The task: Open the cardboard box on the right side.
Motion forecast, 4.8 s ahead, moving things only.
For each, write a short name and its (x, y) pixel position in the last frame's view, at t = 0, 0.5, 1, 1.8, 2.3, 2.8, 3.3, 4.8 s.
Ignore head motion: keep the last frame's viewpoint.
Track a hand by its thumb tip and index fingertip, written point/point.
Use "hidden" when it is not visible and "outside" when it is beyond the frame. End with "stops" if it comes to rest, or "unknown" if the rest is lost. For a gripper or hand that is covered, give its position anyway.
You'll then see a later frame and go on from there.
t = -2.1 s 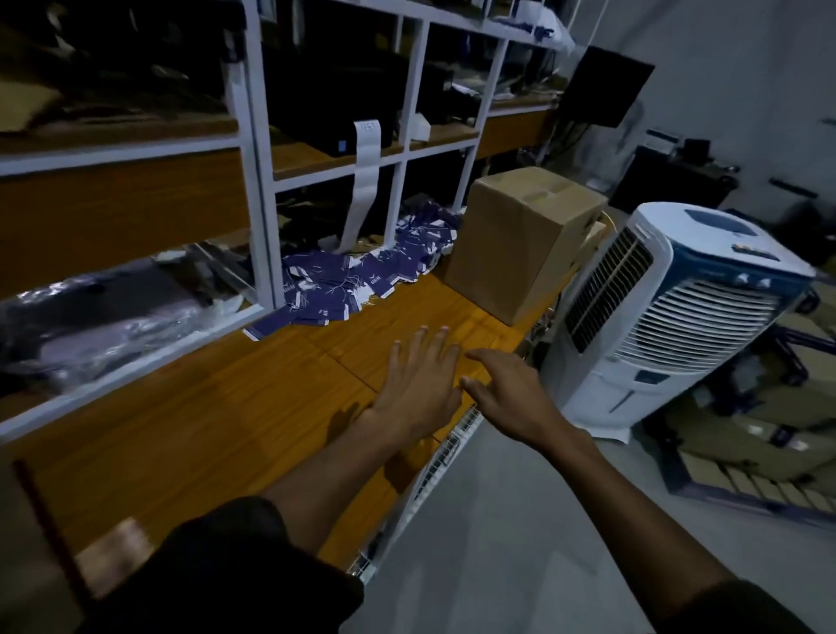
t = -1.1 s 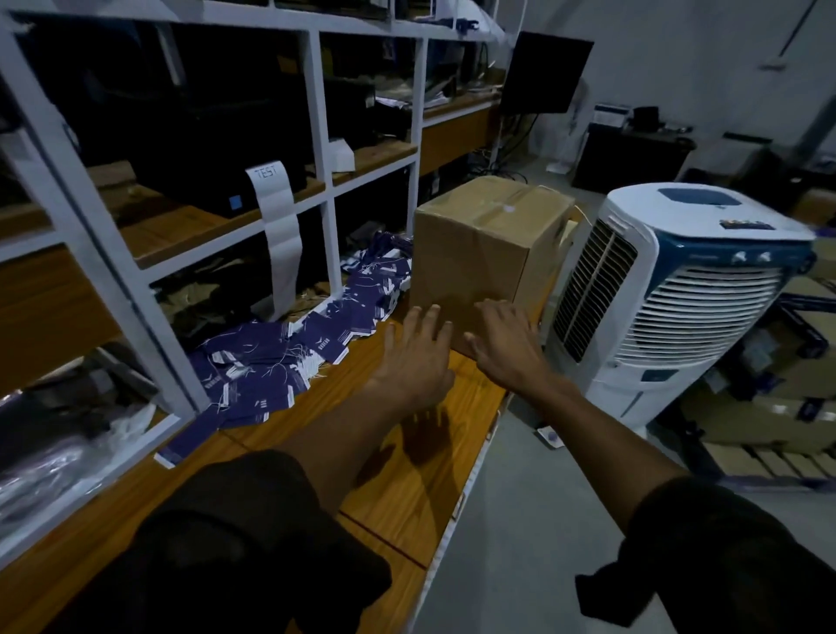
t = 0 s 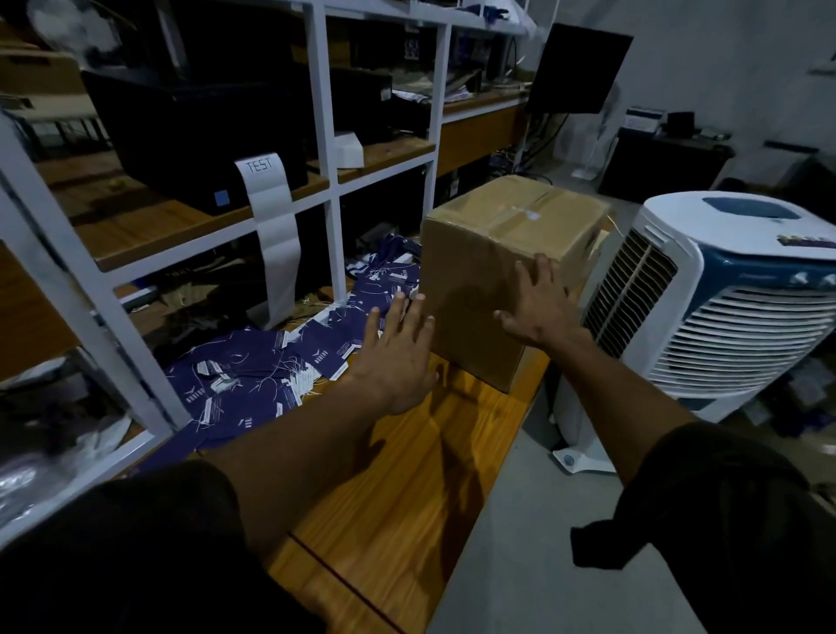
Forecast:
large brown cardboard box: (507, 275) (504, 264) (463, 273) (381, 342) (301, 404) (247, 485) (253, 527) outside
left hand: (439, 366)/(431, 310) (451, 383)/(442, 320) (446, 373)/(440, 307) (381, 429)/(357, 362) outside/(189, 564) (91, 484)/(53, 427) (54, 604)/(19, 546) outside
right hand: (494, 311)/(524, 260) (468, 349)/(494, 291) (400, 456)/(420, 396) (472, 324)/(476, 304) (414, 240)/(416, 241) (216, 405)/(252, 388) outside/(231, 537) (189, 622)/(294, 509)

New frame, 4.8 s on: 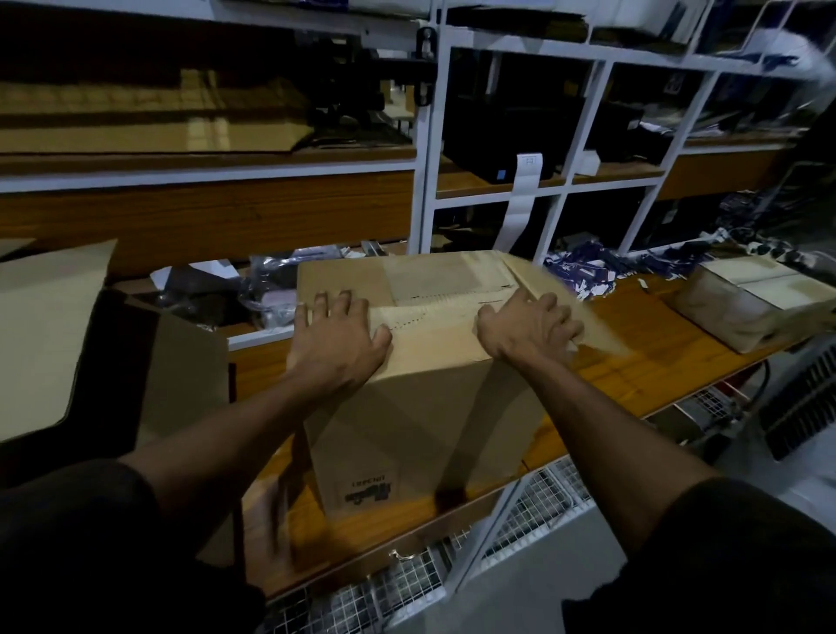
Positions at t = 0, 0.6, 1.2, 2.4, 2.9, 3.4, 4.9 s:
large brown cardboard box: (425, 379) (420, 378) (425, 379) (422, 360) (423, 359) (430, 355) (443, 356)
left hand: (386, 323)/(362, 300) (389, 324)/(364, 305) (396, 330)/(379, 328) (399, 312)/(383, 283) (398, 305)/(380, 273) (395, 214)/(382, 235) (476, 375)/(482, 302)
right hand: (489, 307)/(527, 303) (516, 313)/(533, 301) (521, 310)/(534, 295) (525, 290)/(526, 284) (398, 274)/(406, 286) (421, 209)/(427, 224) (477, 368)/(474, 331)

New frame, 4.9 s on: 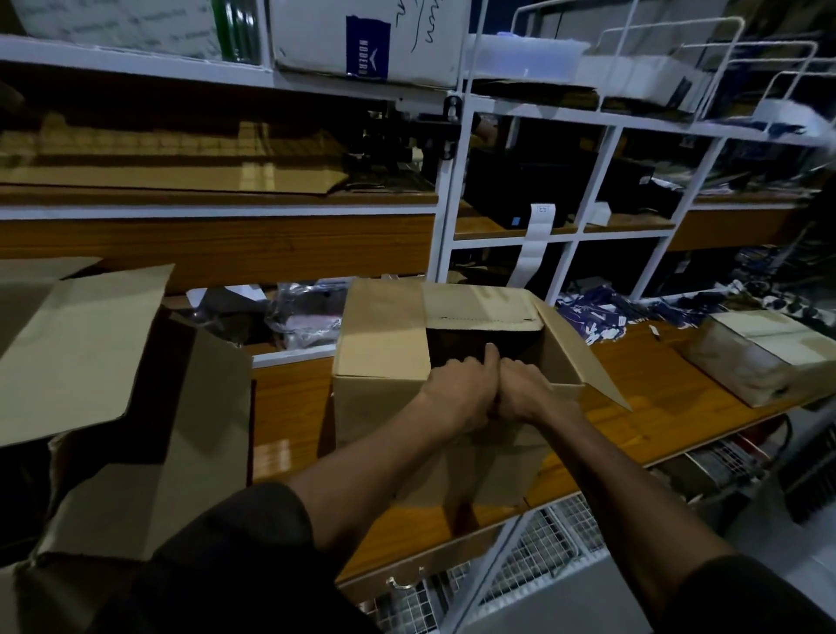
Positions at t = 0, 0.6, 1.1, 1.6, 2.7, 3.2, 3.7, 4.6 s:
large brown cardboard box: (451, 386) (446, 393) (450, 394) (446, 413) (439, 385) (429, 383) (434, 396) (429, 386)
left hand: (480, 405)/(489, 339) (402, 404)/(380, 365) (399, 407)/(372, 394) (402, 426)/(374, 411) (404, 327)/(396, 276) (378, 317)/(372, 280) (367, 295)/(369, 296) (419, 345)/(420, 353)
right hand: (482, 400)/(481, 365) (454, 407)/(457, 389) (454, 414)/(462, 398) (452, 424)/(467, 414) (418, 334)/(417, 291) (407, 318)/(407, 282) (411, 306)/(409, 296) (438, 351)/(433, 345)

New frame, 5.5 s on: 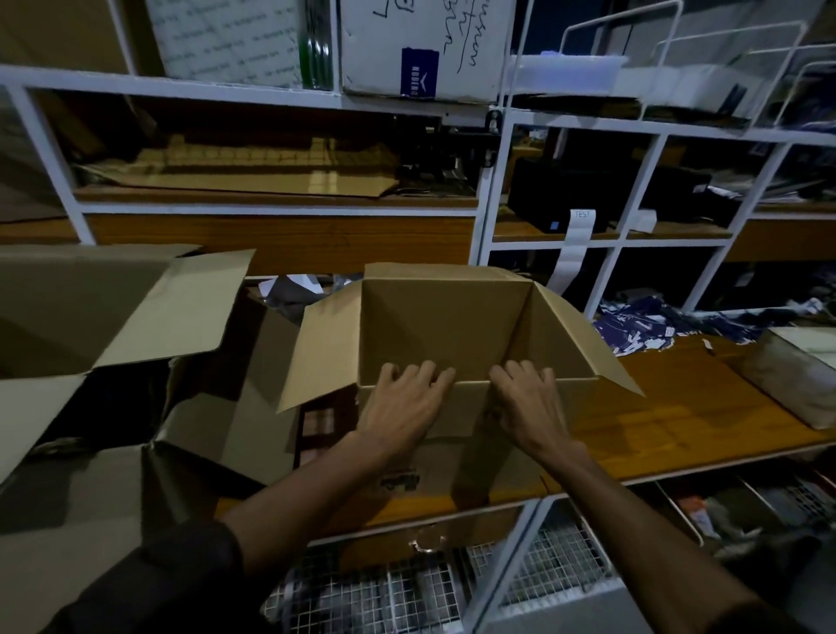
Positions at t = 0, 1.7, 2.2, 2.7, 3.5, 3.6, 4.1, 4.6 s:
large brown cardboard box: (460, 379) outside outside outside outside outside outside outside
right hand: (499, 421)/(495, 390) outside outside outside outside outside (79, 347)/(97, 316) (400, 387)/(417, 365)

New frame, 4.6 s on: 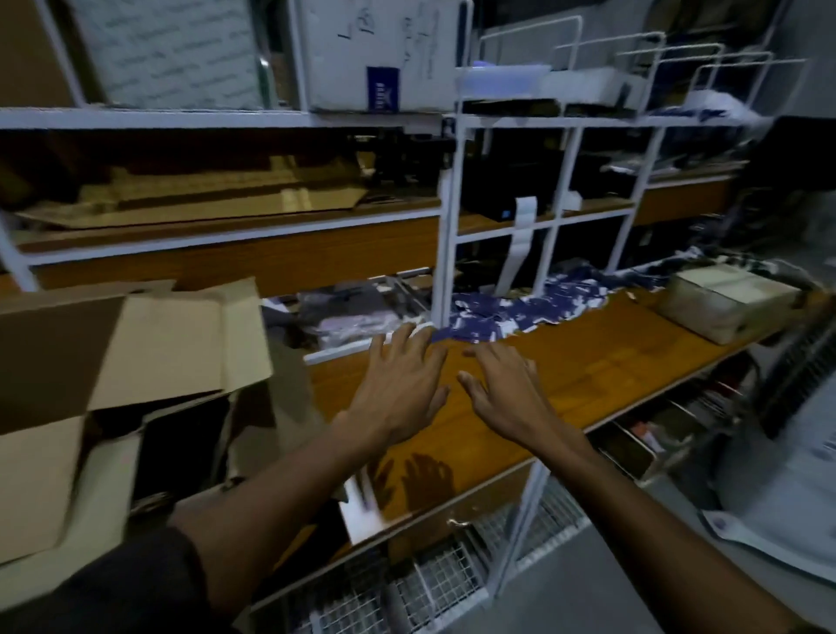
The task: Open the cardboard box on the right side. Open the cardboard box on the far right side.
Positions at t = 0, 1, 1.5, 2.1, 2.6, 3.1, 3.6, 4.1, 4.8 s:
small pale cardboard box: (725, 302) (725, 302) (725, 302) (725, 302) (725, 302) (721, 297) (710, 281) (676, 282) (618, 328)
left hand: (448, 384)/(442, 341) (576, 354)/(572, 321) (582, 358)/(580, 330) (680, 322)/(676, 301) (696, 319)/(694, 299) (683, 324)/(679, 306) (683, 316)/(680, 298) (703, 285)/(692, 263) (662, 314)/(642, 302)
right hand: (460, 369)/(465, 349) (592, 351)/(605, 336) (601, 347)/(614, 332) (685, 320)/(697, 310) (700, 309)/(710, 302) (698, 315)/(713, 301) (671, 337)/(680, 322) (714, 313)/(712, 309) (711, 287)/(707, 283)

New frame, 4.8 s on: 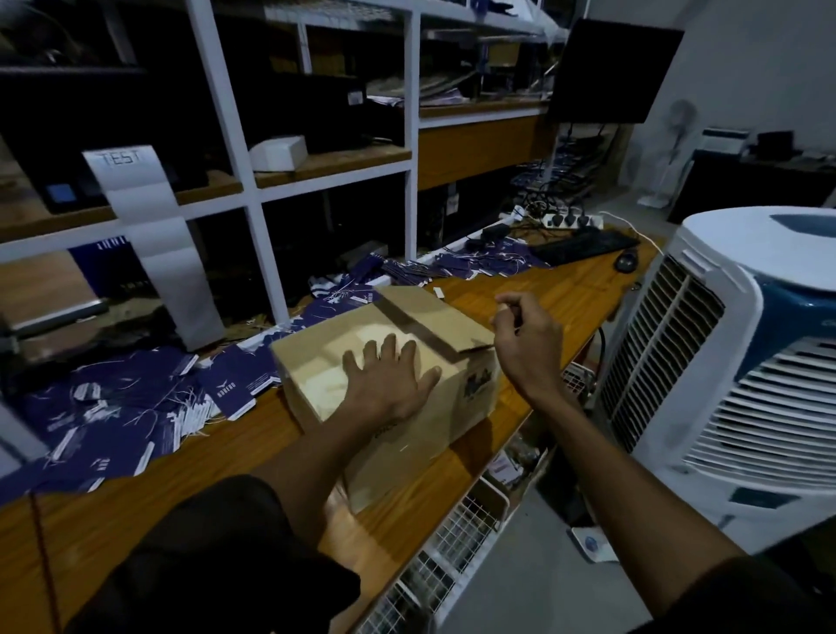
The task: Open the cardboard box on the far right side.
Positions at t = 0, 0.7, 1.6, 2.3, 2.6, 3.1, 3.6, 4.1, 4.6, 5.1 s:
small pale cardboard box: (389, 386) (298, 453) outside outside outside outside outside outside outside outside
left hand: (438, 367)/(411, 339) (323, 442)/(307, 402) outside outside outside outside outside outside unknown
right hand: (505, 305)/(499, 296) (347, 381)/(363, 365) outside outside outside outside outside outside outside outside

